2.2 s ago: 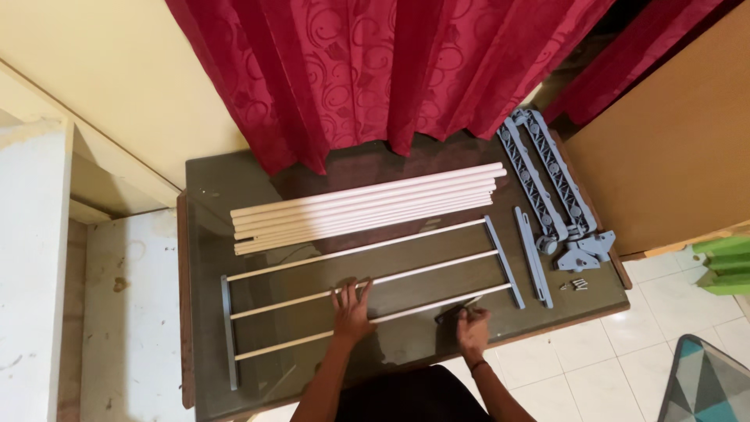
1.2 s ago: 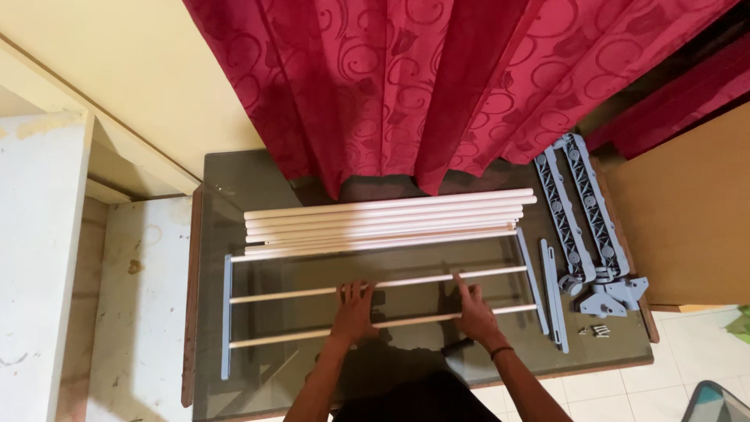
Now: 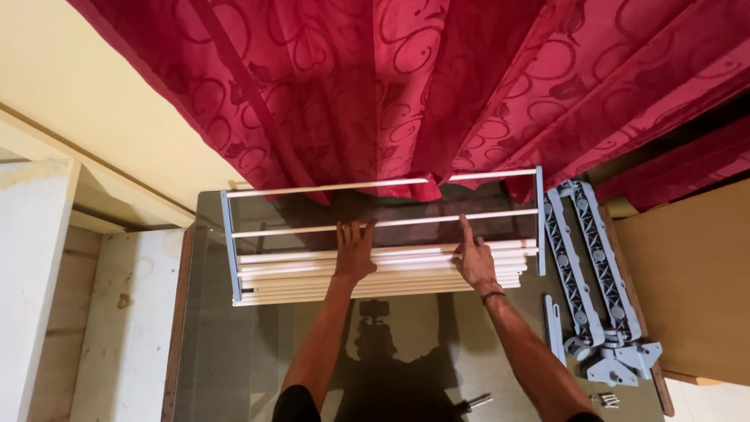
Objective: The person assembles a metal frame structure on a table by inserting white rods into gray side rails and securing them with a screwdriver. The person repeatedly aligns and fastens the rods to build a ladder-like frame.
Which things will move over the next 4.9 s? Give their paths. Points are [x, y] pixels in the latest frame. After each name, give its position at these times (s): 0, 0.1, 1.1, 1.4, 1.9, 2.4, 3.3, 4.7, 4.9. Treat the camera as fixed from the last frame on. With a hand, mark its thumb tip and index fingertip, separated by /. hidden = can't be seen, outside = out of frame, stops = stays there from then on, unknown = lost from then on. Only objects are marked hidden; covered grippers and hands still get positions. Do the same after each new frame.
assembled ladder-like frame of white rods and gray rails: [387, 223] [389, 212] [387, 200] [386, 199] [386, 197] [386, 198] [373, 204] stops
gray side rail: [559, 333] [559, 333] [559, 333] [559, 333] [559, 333] [559, 333] [559, 333] [566, 379] [567, 380]
left hand: [371, 264]/[373, 222] [371, 251]/[375, 210] [378, 233]/[375, 199] [372, 229]/[376, 198] [368, 224]/[380, 193] [369, 229]/[383, 195] [426, 392]/[430, 369] outside/[499, 415] outside/[527, 413]
right hand: [456, 263]/[464, 215] [457, 251]/[469, 207] [453, 230]/[473, 189] [455, 230]/[475, 189] [451, 231]/[473, 191] [452, 236]/[469, 200] [448, 378]/[456, 362] outside/[562, 414] outside/[554, 414]

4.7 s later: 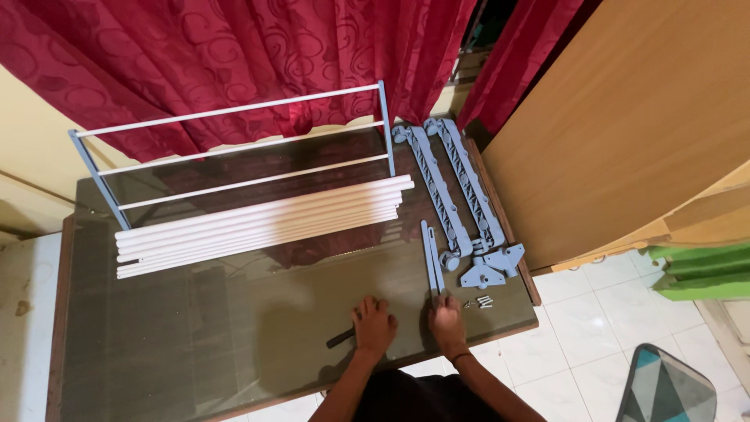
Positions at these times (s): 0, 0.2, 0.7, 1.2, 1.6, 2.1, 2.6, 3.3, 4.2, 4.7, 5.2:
gray side rail: [437, 265] [438, 266] [412, 262] [408, 269] [364, 263] [346, 259] [331, 258] [274, 269] [273, 269] [291, 280] [285, 291]
gray side rail: [429, 263] [429, 263] [429, 263] [429, 263] [437, 269] [417, 262] [374, 268] [308, 256] [270, 273] [254, 281] [264, 286]
left hand: [390, 318]/[385, 306] [404, 310]/[405, 297] [406, 281]/[425, 258] [400, 271]/[404, 261] [362, 258]/[364, 247] [334, 265]/[331, 250] [304, 277]/[302, 263] [220, 286]/[228, 276] [213, 285]/[220, 277] [229, 295]/[239, 290] [233, 300]/[241, 297]
right hand: [429, 307]/[437, 295] [427, 308]/[432, 296] [451, 282]/[439, 275] [459, 276]/[450, 272] [436, 299]/[450, 284] [426, 280]/[438, 274] [402, 251]/[389, 252] [323, 286]/[321, 274] [257, 325]/[259, 301] [251, 323]/[252, 306] [271, 320]/[270, 308]

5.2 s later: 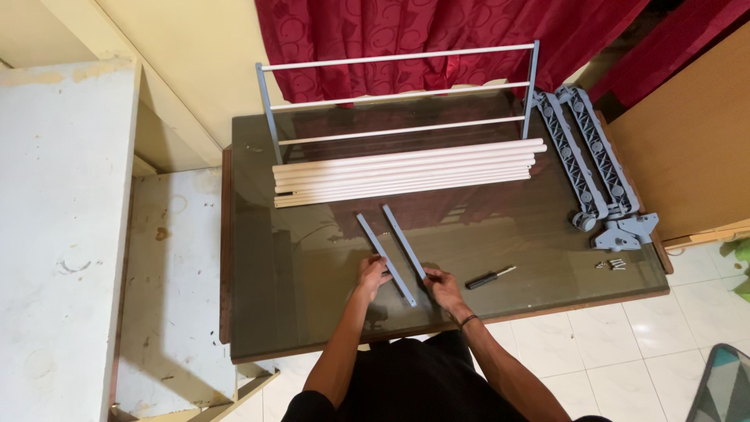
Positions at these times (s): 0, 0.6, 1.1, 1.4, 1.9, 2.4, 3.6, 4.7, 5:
gray side rail: [386, 259] [399, 264] [396, 254] [402, 261] [406, 257] [402, 255] [330, 259] [318, 253] [314, 254]
gray side rail: [407, 246] [400, 245] [443, 248] [490, 256] [516, 252] [517, 245] stops
left hand: [385, 255]/[387, 254] [395, 262]/[400, 258] [437, 253]/[440, 251] [410, 268]/[416, 259] [420, 256]/[421, 251] [405, 259]/[390, 246] [333, 272]/[323, 268] [325, 290]/[315, 282] [316, 290]/[310, 286]
right hand: [423, 277]/[418, 266] [447, 260]/[442, 259] [479, 252]/[473, 248] [519, 229]/[510, 230] [519, 211]/[519, 207] [509, 246]/[517, 236] [436, 281]/[438, 268] [396, 206]/[395, 196] [388, 204]/[388, 195]

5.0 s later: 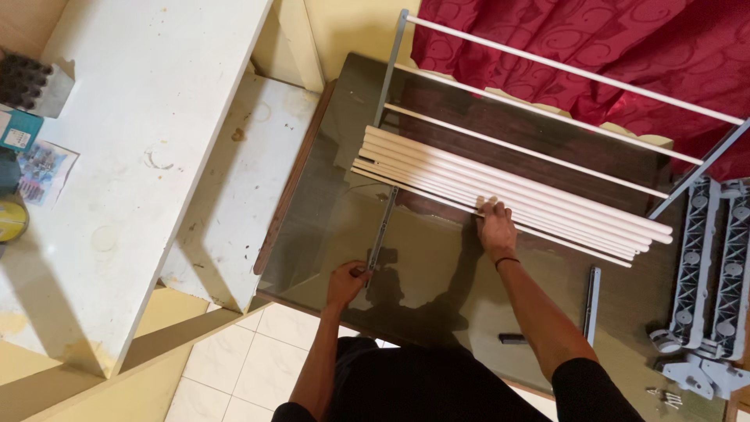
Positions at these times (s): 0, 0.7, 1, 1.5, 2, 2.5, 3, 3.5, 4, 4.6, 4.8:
gray side rail: [381, 237] [356, 232] [360, 218] [368, 206] [391, 206] [399, 210] [406, 215] [420, 227] [419, 225] [425, 228] [429, 222]
long white rod: [489, 217] [492, 230] [500, 260] [521, 285] [526, 295] [531, 297] [544, 319] [557, 340] [565, 342] [571, 351] [560, 341]
left hand: [370, 274]/[365, 266] [357, 269]/[349, 263] [364, 253]/[369, 246] [369, 243]/[375, 237] [382, 250]/[386, 238] [381, 243]/[391, 235] [390, 251]/[395, 231] [398, 235]/[412, 235] [406, 233]/[413, 255] [408, 236]/[413, 260] [411, 233]/[420, 246]
right hand: [478, 220]/[482, 210] [496, 241]/[488, 223] [498, 270]/[488, 249] [518, 291]/[507, 270] [468, 277]/[464, 259] [454, 274]/[434, 250] [441, 271]/[435, 262] [434, 281]/[427, 268] [438, 278]/[430, 271] [439, 274]/[434, 286] [438, 274]/[431, 269]

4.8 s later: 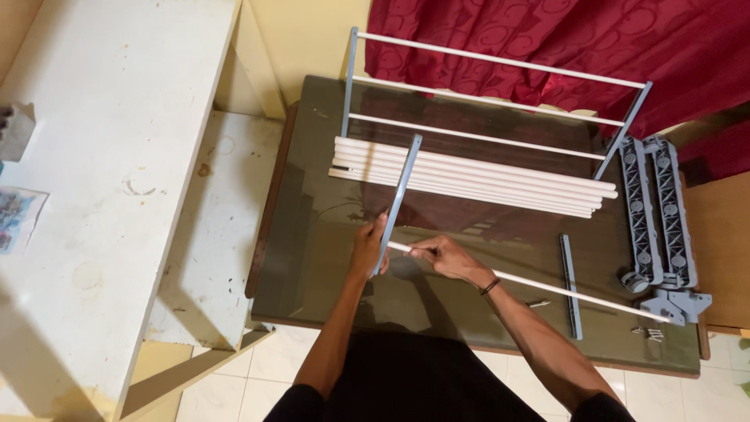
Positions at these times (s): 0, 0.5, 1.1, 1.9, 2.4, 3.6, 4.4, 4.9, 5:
gray side rail: [396, 205] [396, 204] [395, 200] [397, 194] [413, 197] [422, 194] [407, 203] stops
long white rod: [526, 281] [542, 279] [551, 278] [559, 281] [548, 280] [548, 307] [575, 292] [578, 284] [580, 286]
left hand: [382, 218]/[392, 229] [380, 215]/[385, 241] [380, 211]/[385, 236] [381, 210]/[387, 237] [398, 213]/[413, 220] [402, 210]/[417, 212] [391, 217]/[404, 232] [393, 217]/[402, 242] [394, 221]/[406, 240]
right hand: [412, 253]/[405, 251] [420, 256]/[411, 250] [417, 253]/[409, 240] [416, 250]/[412, 237] [426, 251]/[418, 247] [427, 253]/[419, 257] [441, 265]/[419, 256] [438, 262]/[422, 251] [439, 263]/[420, 250]

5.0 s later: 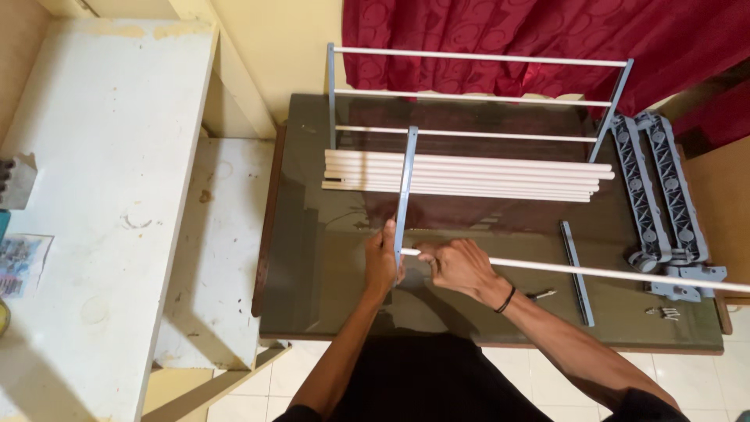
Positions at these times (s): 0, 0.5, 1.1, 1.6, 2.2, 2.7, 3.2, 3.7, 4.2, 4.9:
gray side rail: [404, 203] [403, 206] [394, 214] [389, 222] [385, 232] [383, 235] [383, 238] [386, 227] [386, 248] [385, 259]
long white rod: [578, 271] [578, 269] [563, 260] [556, 262] [550, 283] [550, 281] [556, 282] [573, 248] [573, 288] [552, 304]
left hand: [388, 224]/[402, 242] [388, 224]/[406, 237] [382, 225]/[395, 248] [379, 233]/[398, 228] [385, 240]/[391, 258] [384, 242]/[391, 256] [382, 245]/[388, 265] [392, 239]/[390, 252] [374, 254]/[387, 260] [381, 272]/[384, 255]
right hand: [436, 261]/[416, 250] [438, 261]/[420, 258] [419, 256]/[410, 254] [418, 261]/[404, 259] [408, 266]/[403, 273] [396, 270]/[395, 270] [399, 273]/[394, 274] [388, 289]/[403, 291] [414, 239]/[410, 241] [409, 229]/[407, 228]

